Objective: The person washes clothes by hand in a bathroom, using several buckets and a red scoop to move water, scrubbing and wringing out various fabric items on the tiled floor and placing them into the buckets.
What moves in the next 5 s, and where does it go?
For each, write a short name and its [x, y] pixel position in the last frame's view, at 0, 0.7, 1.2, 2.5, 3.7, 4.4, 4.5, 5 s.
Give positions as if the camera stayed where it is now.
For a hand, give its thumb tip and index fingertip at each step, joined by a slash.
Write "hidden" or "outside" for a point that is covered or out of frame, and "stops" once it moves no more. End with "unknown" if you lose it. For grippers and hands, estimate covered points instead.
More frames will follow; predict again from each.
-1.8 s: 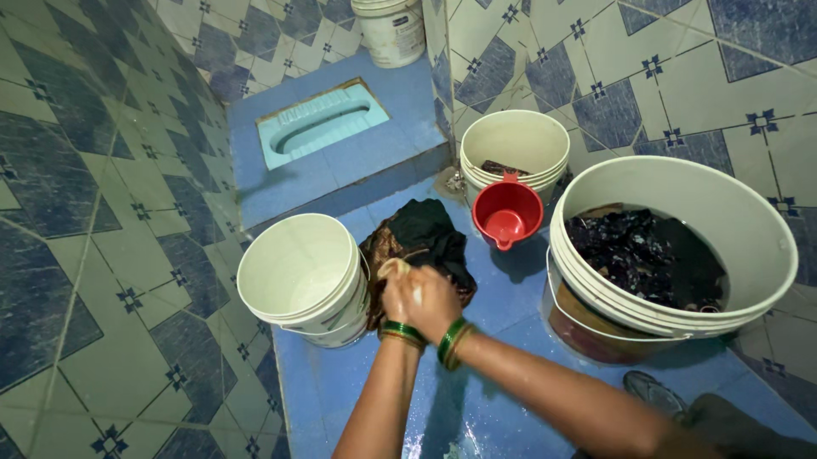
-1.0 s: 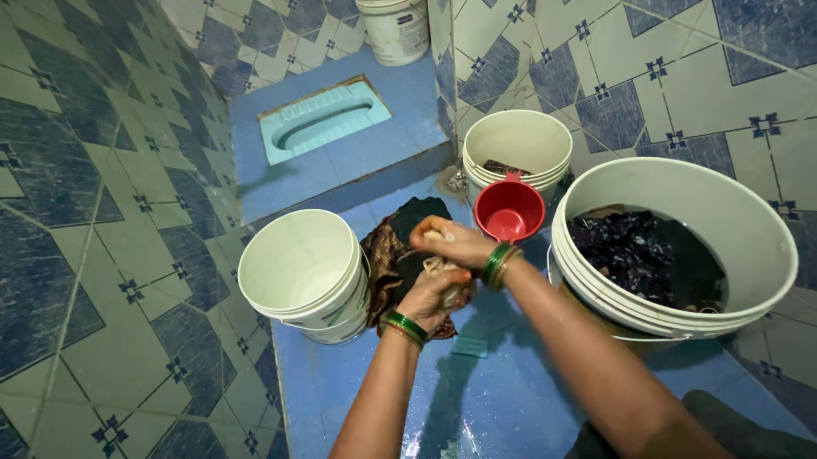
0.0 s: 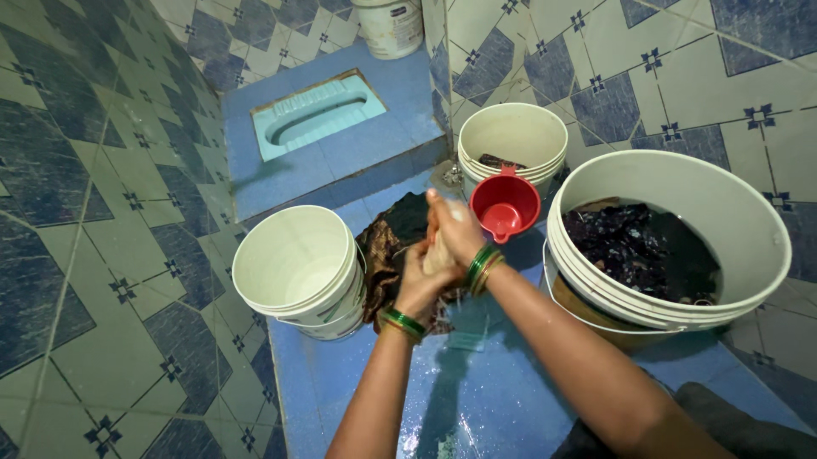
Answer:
small beige cloth: [438, 255] [428, 255] [435, 306] [415, 248] [404, 248] [426, 259] [436, 251] [405, 261]
left hand: [457, 275]/[440, 248] [414, 274]/[435, 278] [396, 272]/[376, 270] [390, 255]/[395, 247] [386, 249]/[419, 241] [400, 267]/[432, 269] [409, 265]/[449, 267] [409, 258]/[421, 267]
right hand: [433, 193]/[437, 224] [421, 227]/[414, 209] [450, 277]/[426, 276] [445, 257]/[437, 241] [393, 254]/[408, 246] [419, 226]/[444, 237] [422, 225]/[448, 232] [408, 250]/[414, 254]

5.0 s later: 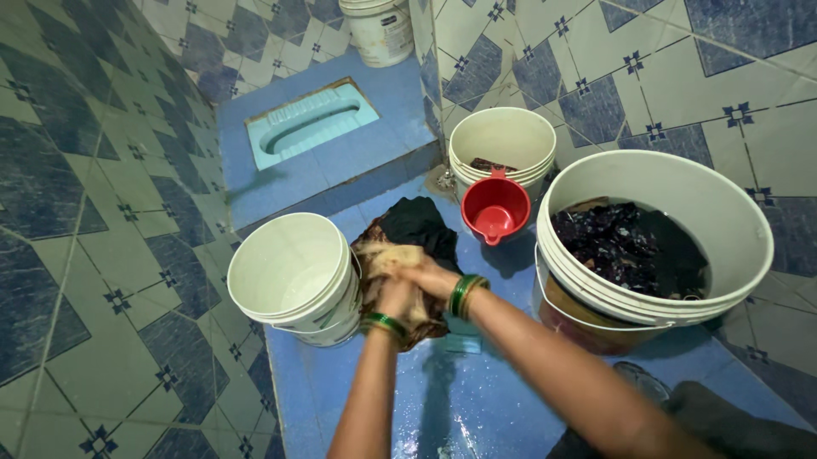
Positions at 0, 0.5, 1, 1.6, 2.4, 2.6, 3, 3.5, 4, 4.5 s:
small beige cloth: [393, 263] [461, 266] [453, 268] [445, 276] [435, 286] [384, 256] [426, 282] [433, 292] [432, 253] [435, 278]
left hand: [398, 260]/[410, 269] [479, 292]/[467, 271] [463, 267]/[460, 261] [388, 267]/[403, 241] [417, 256]/[430, 248] [390, 262]/[403, 246] [401, 239]/[440, 252] [458, 291]/[456, 280] [449, 270]/[440, 265] [457, 284]/[456, 291]
right hand: [395, 252]/[401, 255] [447, 219]/[454, 200] [456, 191]/[454, 203] [385, 261]/[387, 236] [425, 232]/[417, 240] [392, 267]/[395, 242] [428, 208]/[394, 221] [395, 229]/[401, 252] [434, 187]/[427, 215] [397, 260]/[389, 260]

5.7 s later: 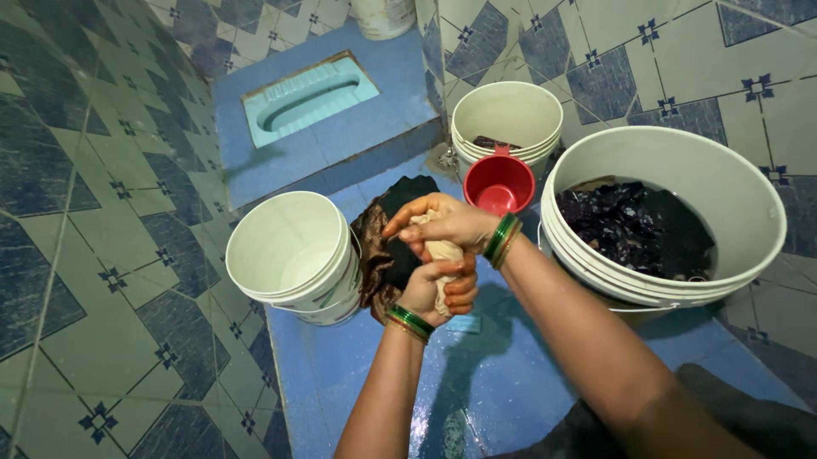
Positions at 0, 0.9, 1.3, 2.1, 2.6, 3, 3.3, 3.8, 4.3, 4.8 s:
small beige cloth: [442, 255] [439, 270] [392, 237] stops
dark floral garment: [610, 226] [610, 226] [610, 226] [644, 190] [625, 189] [588, 157] [625, 148] [636, 139] [408, 238] [323, 362]
left hand: [456, 262]/[460, 272] [462, 266]/[431, 259] [434, 235]/[408, 231] [618, 198]/[601, 177] [646, 195]/[585, 124] [613, 93]/[583, 89] [615, 111]/[582, 88] [575, 163]/[546, 116] [350, 262]/[318, 253] [297, 355]/[255, 369]
right hand: [400, 237]/[389, 237] [421, 215]/[429, 242] [445, 199]/[450, 198] [601, 239]/[592, 222] [622, 171]/[617, 173] [598, 237]/[601, 196] [640, 153]/[667, 142] [704, 62]/[696, 67] [375, 218]/[380, 194] [375, 315]/[376, 309]

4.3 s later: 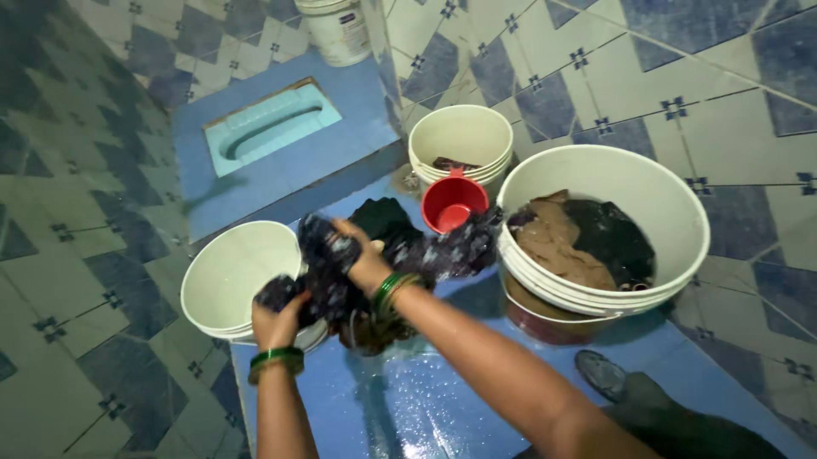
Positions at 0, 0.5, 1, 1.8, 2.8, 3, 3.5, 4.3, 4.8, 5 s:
dark floral garment: [364, 265] [285, 398] [288, 416] [361, 320] [419, 351] [405, 365] [398, 370] [404, 363] [406, 358] [409, 357]
left hand: [306, 293]/[274, 286] [259, 392]/[215, 411] [349, 366]/[318, 370] [276, 337]/[263, 300] [373, 424]/[359, 419] [373, 424]/[357, 418] [373, 423]/[356, 416] [375, 421]/[357, 413] [390, 398]/[377, 373] [402, 380]/[406, 365]
right hand: [328, 248]/[333, 223] [338, 345]/[339, 338] [442, 373]/[427, 357] [447, 282]/[443, 283] [372, 404]/[356, 388] [442, 342]/[424, 325] [426, 360]/[402, 346] [442, 320]/[452, 295] [432, 333]/[424, 316] [438, 324]/[442, 312]

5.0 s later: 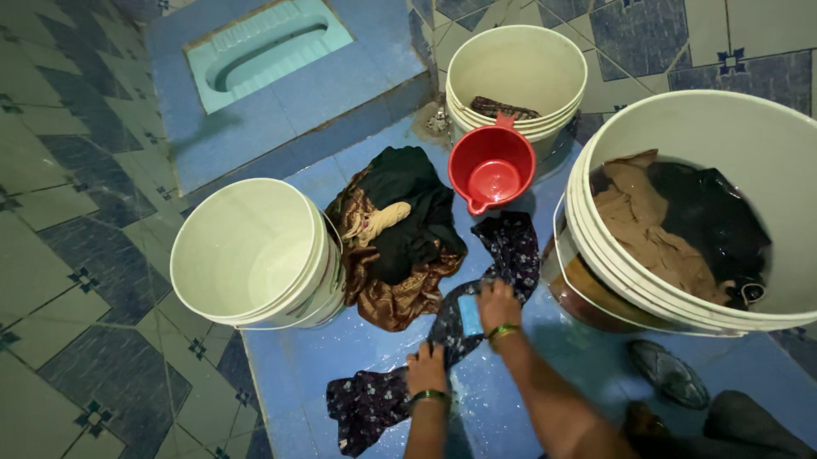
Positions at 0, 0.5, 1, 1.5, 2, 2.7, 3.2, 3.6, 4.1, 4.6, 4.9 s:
dark floral garment: [444, 334] [414, 369] [414, 368] [411, 369] [407, 367] [414, 372] [405, 370] [403, 379] [412, 360] [401, 378] [407, 376]
blue soap bar: [470, 315] [434, 336] [442, 337] hidden hidden hidden [388, 389] [432, 356] [487, 314] stops
left hand: [435, 358]/[440, 342] [377, 396]/[372, 394] [407, 404]/[394, 389] [414, 411]/[391, 388] [416, 404]/[389, 383] [385, 403]/[387, 396] [378, 415]/[383, 411] [378, 422]/[379, 409] stops
right hand: [478, 299]/[483, 285] [453, 343]/[432, 320] [464, 330]/[442, 301] [437, 377]/[420, 338] [421, 362]/[418, 355] [436, 381]/[412, 362] [400, 399]/[392, 373] [447, 330]/[437, 308] [399, 408]/[384, 376] [413, 371]/[405, 351] [450, 345]/[437, 321]

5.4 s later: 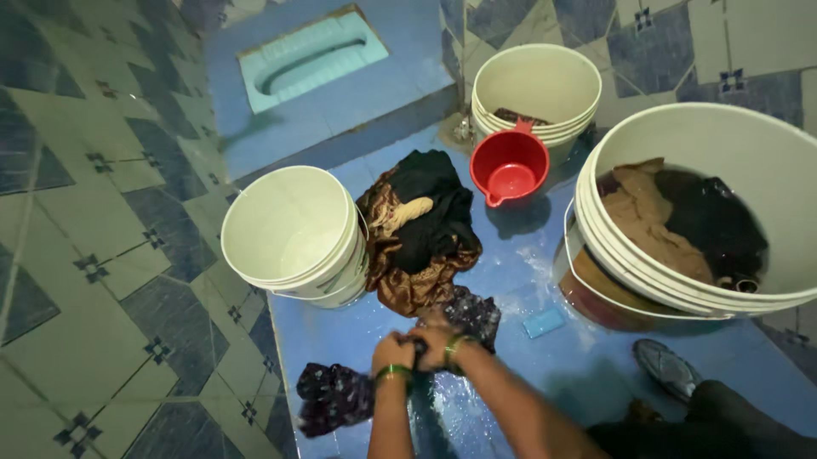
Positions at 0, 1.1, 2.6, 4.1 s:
dark floral garment: [419, 347] [473, 292] [446, 279] [473, 316]
left hand: [410, 340]/[401, 340] [413, 273]/[433, 267] [415, 244]/[434, 242] [401, 252]/[415, 249]
right hand: [431, 344]/[426, 309] [402, 285]/[418, 278] [444, 240]/[438, 238] [405, 279]/[414, 274]

